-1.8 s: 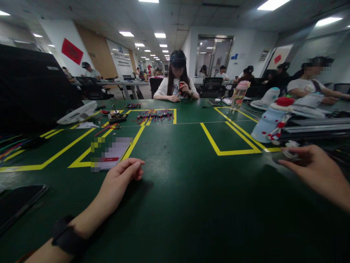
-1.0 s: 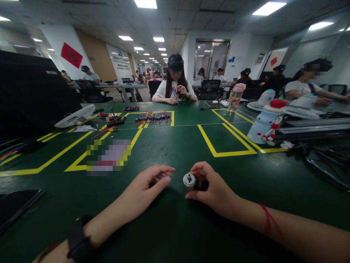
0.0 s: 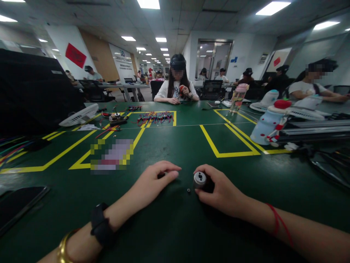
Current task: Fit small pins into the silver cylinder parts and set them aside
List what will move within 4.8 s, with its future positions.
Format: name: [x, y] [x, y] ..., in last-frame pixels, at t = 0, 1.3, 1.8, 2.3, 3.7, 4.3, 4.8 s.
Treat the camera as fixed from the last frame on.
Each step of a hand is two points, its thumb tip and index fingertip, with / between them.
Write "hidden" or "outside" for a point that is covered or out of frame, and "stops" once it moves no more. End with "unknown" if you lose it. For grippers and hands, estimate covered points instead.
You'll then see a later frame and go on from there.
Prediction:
silver cylinder motor: [200, 180] [287, 161] [287, 161] [287, 161] [282, 158] [193, 181] [193, 183]
small metal pin: [189, 191] [189, 191] hidden hidden hidden [194, 178] [194, 178]
left hand: [177, 175]/[182, 172] [146, 165]/[147, 165] [147, 164]/[148, 165] [147, 165]/[148, 166] [148, 166]/[148, 166] [154, 171]/[155, 172] [193, 175]/[196, 178]
right hand: [199, 191]/[195, 177] [206, 195]/[201, 180] [279, 152]/[280, 149] unknown

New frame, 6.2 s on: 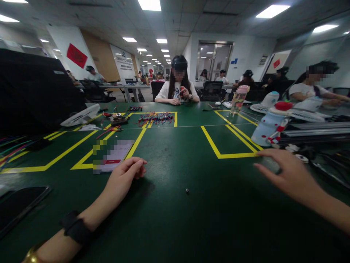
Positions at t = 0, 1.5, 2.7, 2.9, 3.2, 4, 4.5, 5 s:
silver cylinder motor: [299, 161] [299, 161] [292, 162] [293, 161] [233, 171] [194, 189] [203, 185] [270, 160]
small metal pin: [187, 191] hidden hidden hidden hidden [196, 181] [191, 193] [189, 194]
left hand: [143, 162]/[146, 164] [145, 164]/[147, 167] [144, 166]/[146, 168] [146, 165]/[148, 168] [147, 166]/[148, 168] [192, 178]/[197, 182] [188, 193]/[194, 189] [140, 162]/[146, 163]
right hand: [257, 169]/[259, 156] [299, 155]/[305, 156] [285, 165]/[299, 159] [284, 164]/[299, 158] [235, 180]/[237, 163] [193, 203]/[194, 176] [204, 196]/[199, 175] [264, 166]/[270, 154]

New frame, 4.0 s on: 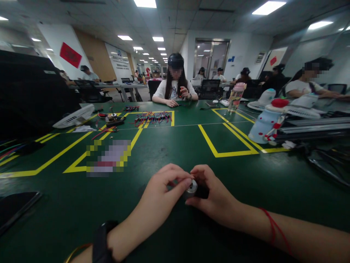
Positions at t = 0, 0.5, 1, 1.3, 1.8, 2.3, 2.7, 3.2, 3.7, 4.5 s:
silver cylinder motor: [191, 189] [201, 186] [268, 158] [290, 162] [290, 162] [290, 162] [290, 162] [289, 161] [289, 159] [193, 189]
small metal pin: [192, 181] [189, 194] [187, 194] [187, 194] [190, 193] hidden hidden hidden hidden [194, 185]
left hand: [188, 179]/[194, 183] [185, 193]/[191, 190] [135, 163]/[142, 164] [139, 166]/[145, 167] [140, 168]/[145, 170] [142, 168]/[147, 170] [144, 170]/[148, 172] stops
right hand: [190, 204]/[191, 176] [202, 196]/[196, 175] [262, 164]/[268, 152] [276, 166]/[291, 146] [195, 194]/[192, 192] [296, 153]/[302, 155] [296, 154]/[302, 157] [288, 162]/[294, 156] [286, 160]/[295, 155] [193, 204]/[189, 183]

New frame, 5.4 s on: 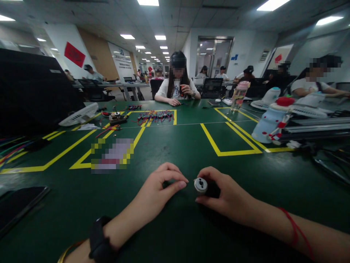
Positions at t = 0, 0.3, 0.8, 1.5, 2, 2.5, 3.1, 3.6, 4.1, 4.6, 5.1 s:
silver cylinder motor: [201, 186] [203, 187] [275, 157] [293, 160] [293, 160] [293, 160] [292, 160] [292, 159] [291, 159] [254, 156] [194, 185]
small metal pin: [188, 183] [192, 194] [190, 195] [188, 195] hidden hidden hidden hidden hidden hidden [195, 180]
left hand: [185, 183]/[190, 184] [190, 195]/[194, 191] [134, 163]/[138, 161] [139, 168]/[142, 170] [141, 170]/[145, 171] [141, 170]/[144, 171] [142, 171]/[144, 172] [141, 171]/[144, 172] [142, 171]/[145, 173] [144, 172]/[147, 174] [147, 173]/[150, 173]
right hand: [200, 203]/[197, 182] [202, 202]/[199, 181] [268, 160]/[276, 150] [192, 201]/[188, 193] [296, 150]/[299, 151] [301, 153]/[302, 152] [301, 153]/[300, 151] unknown

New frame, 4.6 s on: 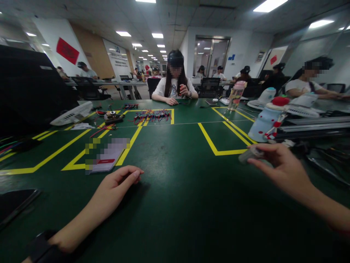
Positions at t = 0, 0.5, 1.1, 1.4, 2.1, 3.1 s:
silver cylinder motor: [250, 155] [191, 184] [192, 185] [192, 185] [199, 180] [291, 159]
small metal pin: hidden [192, 180] [193, 179] [192, 177] [187, 192] [187, 192]
left hand: [140, 172]/[143, 174] [143, 173]/[146, 173] [191, 178]/[195, 180] [190, 176]/[193, 177] [165, 166]/[170, 170] [135, 160]/[141, 164]
right hand: [253, 162]/[257, 148] [193, 200]/[189, 174] [192, 199]/[189, 179] [194, 199]/[190, 180] [201, 192]/[197, 176] [275, 162]/[286, 148]

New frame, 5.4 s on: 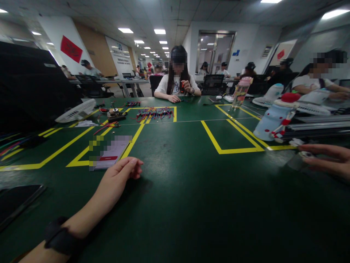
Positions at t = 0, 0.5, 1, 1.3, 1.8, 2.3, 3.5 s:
silver cylinder motor: [299, 160] [298, 159] [299, 158] [286, 152] [196, 184] [197, 184] [292, 158]
small metal pin: hidden hidden hidden hidden hidden [199, 177] [193, 190]
left hand: [138, 161]/[143, 164] [138, 161]/[142, 165] [139, 161]/[143, 165] [141, 161]/[145, 165] [148, 166]/[150, 170] [199, 174]/[201, 176] [126, 163]/[130, 164]
right hand: [302, 157]/[306, 152] [300, 161]/[306, 154] [295, 158]/[307, 151] [283, 152]/[292, 149] [195, 199]/[193, 179] [195, 201]/[196, 173] [285, 159]/[298, 146]

